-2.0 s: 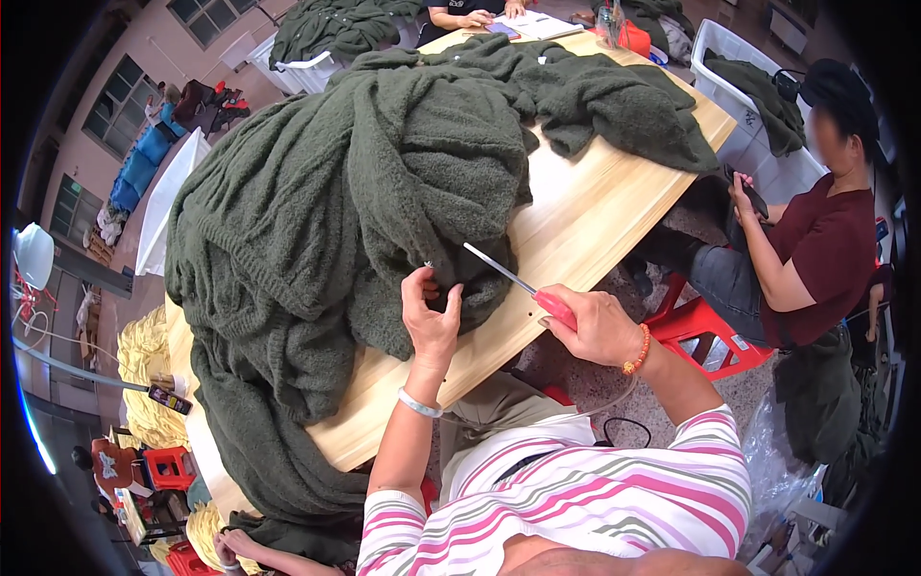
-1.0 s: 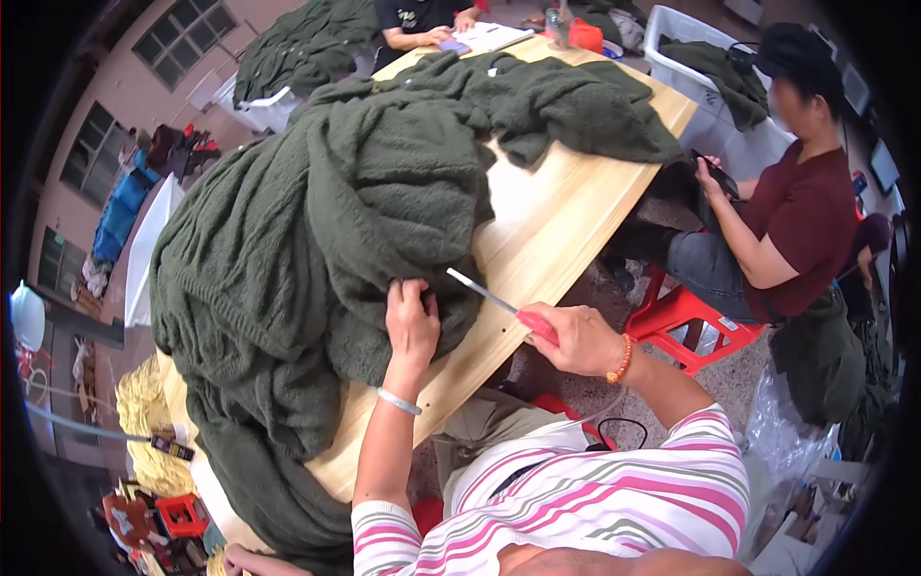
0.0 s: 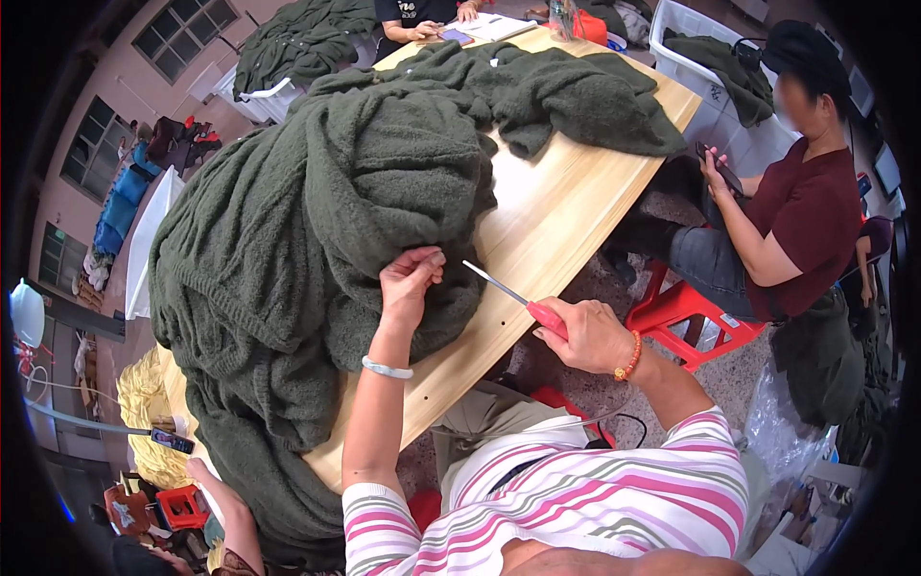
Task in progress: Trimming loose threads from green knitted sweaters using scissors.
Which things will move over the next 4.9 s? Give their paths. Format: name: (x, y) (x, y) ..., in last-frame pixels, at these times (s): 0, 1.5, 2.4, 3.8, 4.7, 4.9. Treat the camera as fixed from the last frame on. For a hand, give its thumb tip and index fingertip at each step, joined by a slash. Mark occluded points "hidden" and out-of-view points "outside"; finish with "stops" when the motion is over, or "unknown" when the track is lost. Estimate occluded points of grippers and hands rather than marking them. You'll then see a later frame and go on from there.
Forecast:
red air blow gun with metal nozzle: (544, 315) (436, 209) (446, 246) (487, 219) (517, 232) (529, 217)
green knitted cardigan: (400, 202) (391, 210) (393, 196) (331, 312) (405, 208) (385, 225)
left hand: (436, 256)/(438, 249) (320, 188)/(310, 179) (347, 202)/(352, 192) (194, 520)/(201, 471) (428, 220)/(418, 199) (248, 291)/(255, 268)
right hand: (542, 331)/(539, 309) (435, 230)/(434, 206) (446, 265)/(445, 245) (474, 237)/(467, 212) (498, 250)/(487, 221) (511, 235)/(501, 207)

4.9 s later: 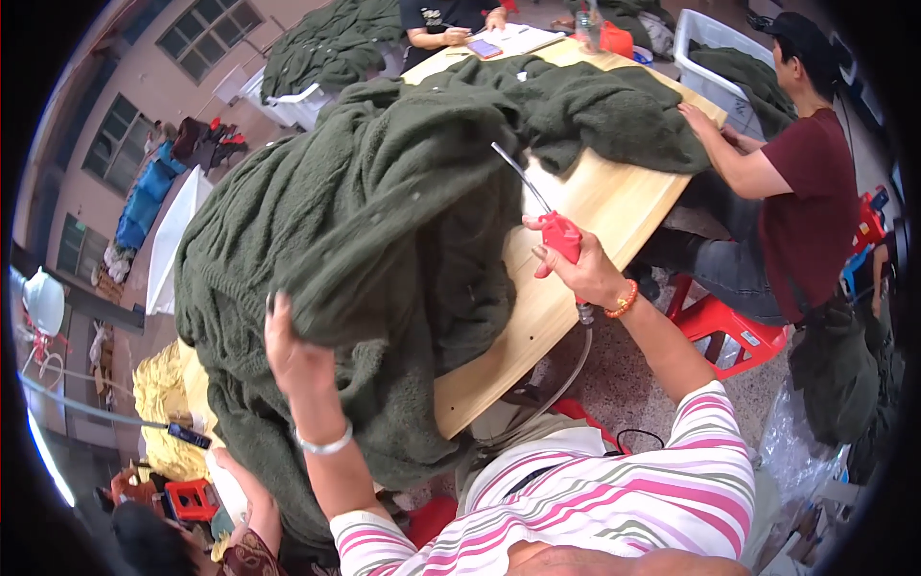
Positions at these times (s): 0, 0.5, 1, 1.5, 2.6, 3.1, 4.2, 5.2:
red air blow gun with metal nozzle: (558, 233) (467, 292) (523, 265) (491, 429) (472, 449) (472, 454) (435, 332) (450, 336)
green knitted cardigan: (417, 238) (404, 310) (401, 318) (406, 325) (415, 314) (416, 305) (419, 291) (429, 284)
left hand: (280, 299)/(287, 276) (254, 427)/(248, 407) (342, 425)/(334, 400) (365, 433)/(362, 420) (376, 441)/(376, 438) (373, 443)/(371, 441) (363, 414)/(351, 395) (448, 409)/(450, 400)
right hand: (541, 251)/(531, 222) (458, 331)/(459, 279) (508, 286)/(496, 257) (501, 441)/(469, 421) (486, 453)/(468, 436) (485, 455)/(469, 437) (430, 354)/(417, 337) (446, 358)/(433, 336)

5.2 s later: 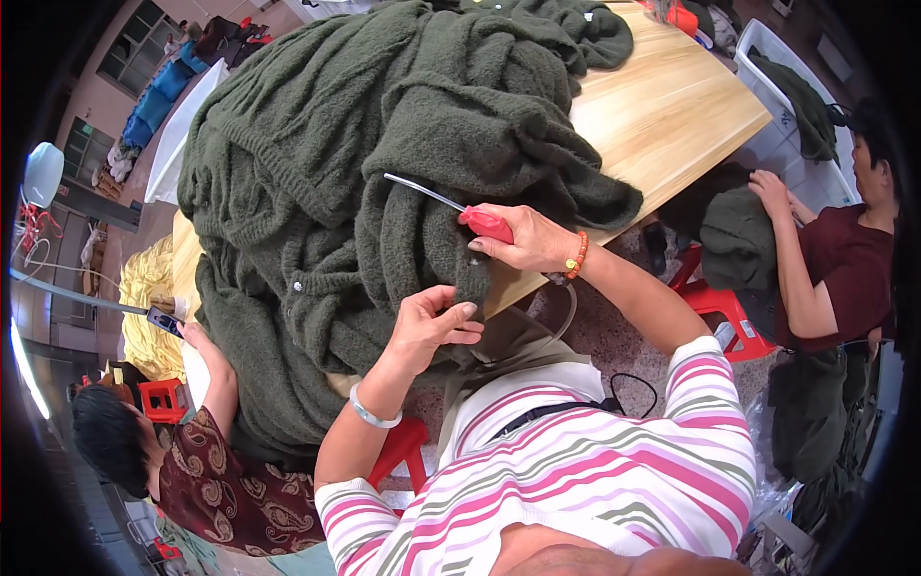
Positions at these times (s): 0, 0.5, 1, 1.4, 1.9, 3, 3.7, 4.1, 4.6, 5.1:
red air blow gun with metal nozzle: (484, 223) (570, 295) (556, 305) (570, 296) (556, 313) (606, 301) (575, 335) (568, 337) (577, 313) (584, 333)
green knitted cardigan: (475, 166) (475, 164) (476, 166) (480, 165) (479, 162) (479, 174) (476, 180) (477, 182) (477, 185) (461, 201)
left hand: (465, 301)/(467, 293) (431, 238)/(444, 238) (428, 260)/(440, 259) (452, 272)/(449, 262) (444, 278)/(449, 267) (462, 260)/(466, 233) (475, 246)/(480, 250) (463, 251)/(464, 250) (472, 257)/(472, 258) (486, 304)/(485, 301)
right hand: (476, 245)/(465, 221) (571, 315)/(560, 285) (560, 326)/(548, 294) (574, 310)/(559, 281) (567, 334)/(551, 306) (605, 319)/(602, 289) (583, 350)/(577, 328) (575, 350)/(570, 325) (579, 330)/(571, 300) (587, 345)/(571, 318)

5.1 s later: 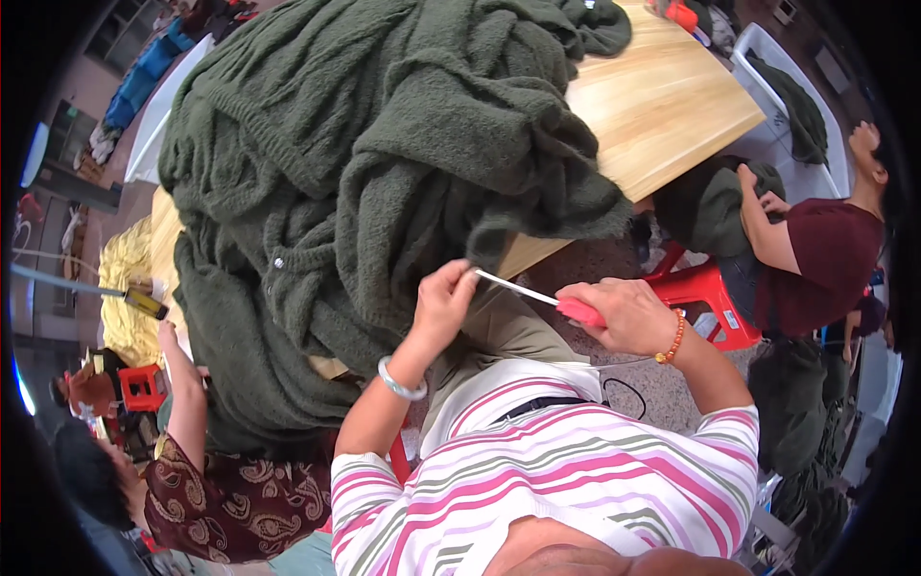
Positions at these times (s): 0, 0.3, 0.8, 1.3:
green knitted cardigan: (453, 173) (457, 178) (540, 244) (601, 109)
left hand: (475, 279)/(474, 277) (362, 283)/(359, 272) (564, 382)/(587, 376) (603, 269)/(621, 254)
right hand: (581, 322)/(565, 294) (582, 320)/(565, 295) (574, 289)/(551, 263) (760, 64)/(769, 59)

